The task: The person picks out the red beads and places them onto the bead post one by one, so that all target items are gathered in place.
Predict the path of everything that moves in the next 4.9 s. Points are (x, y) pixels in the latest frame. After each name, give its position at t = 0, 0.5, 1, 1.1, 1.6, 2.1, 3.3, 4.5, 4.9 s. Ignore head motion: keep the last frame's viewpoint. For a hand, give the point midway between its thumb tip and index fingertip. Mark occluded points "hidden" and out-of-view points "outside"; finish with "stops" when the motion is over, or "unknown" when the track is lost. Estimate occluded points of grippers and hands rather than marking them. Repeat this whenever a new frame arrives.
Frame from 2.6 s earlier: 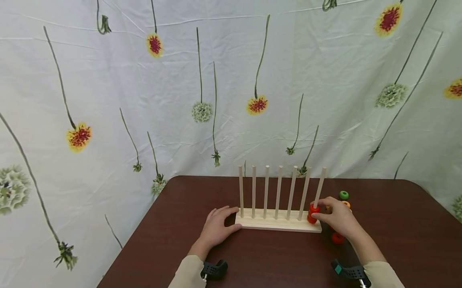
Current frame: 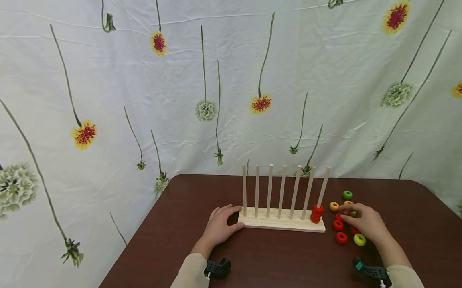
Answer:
red wooden bead: (339, 217) (339, 217) (339, 217) (339, 217) (340, 217) (340, 214) (338, 209) (334, 204) (333, 202)
right hand: (329, 213) (328, 215) (328, 216) (328, 216) (328, 216) (328, 215) (326, 209) (321, 202) (320, 201)

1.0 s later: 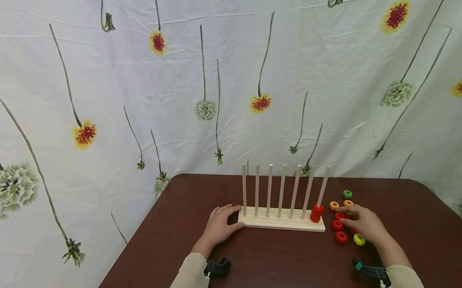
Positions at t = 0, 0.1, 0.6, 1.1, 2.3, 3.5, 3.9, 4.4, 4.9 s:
red wooden bead: (339, 216) (339, 216) (340, 216) (340, 214) (338, 209) (334, 203) (333, 202) stops
right hand: (328, 215) (328, 215) (328, 215) (328, 214) (326, 208) (321, 201) (320, 200) stops

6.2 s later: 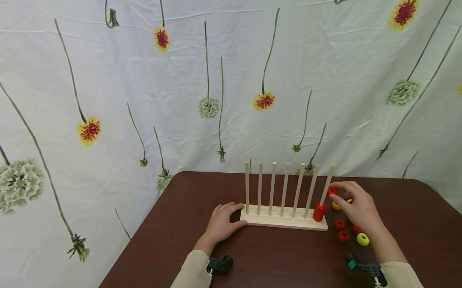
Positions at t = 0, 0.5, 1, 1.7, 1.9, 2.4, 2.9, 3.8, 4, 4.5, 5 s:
red wooden bead: (333, 192) (333, 189) (334, 185) (336, 180) (338, 178) (339, 174) (340, 172) (336, 169) (335, 167) (334, 163) (334, 163)
right hand: (320, 190) (321, 186) (323, 184) (325, 180) (326, 177) (328, 174) (330, 172) (326, 168) (325, 167) (323, 162) (324, 163)

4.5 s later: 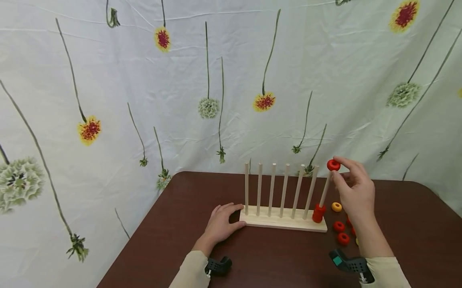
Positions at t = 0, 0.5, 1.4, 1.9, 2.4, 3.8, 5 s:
red wooden bead: (334, 165) (334, 165) (328, 179) (326, 184) (324, 191) (320, 202) (321, 201)
right hand: (323, 164) (324, 164) (318, 177) (315, 184) (311, 192) (308, 201) (310, 203)

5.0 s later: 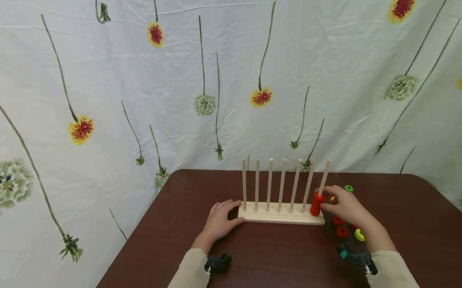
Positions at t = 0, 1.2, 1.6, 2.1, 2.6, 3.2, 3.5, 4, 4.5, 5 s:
red wooden bead: (338, 221) (338, 221) (338, 221) (338, 221) (337, 220) (337, 220) (336, 219) (335, 217) (333, 211) (332, 207)
right hand: (308, 198) (321, 205) (324, 212) (323, 218) (323, 219) (323, 219) (323, 218) (321, 216) (320, 211) (319, 207)

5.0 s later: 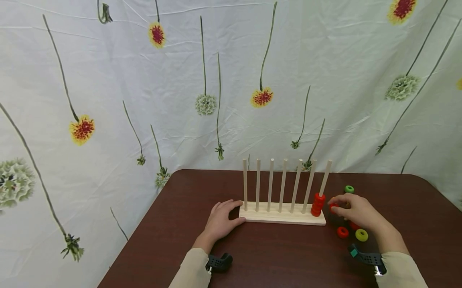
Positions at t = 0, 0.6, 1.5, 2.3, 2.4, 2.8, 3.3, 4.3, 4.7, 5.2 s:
red wooden bead: (334, 207) (332, 200) (329, 196) (327, 192) (327, 191) (328, 188) (328, 183) (331, 178) (332, 176) (334, 173)
right hand: (320, 207) (317, 199) (317, 196) (315, 190) (316, 190) (316, 186) (318, 182) (319, 177) (320, 175) (321, 172)

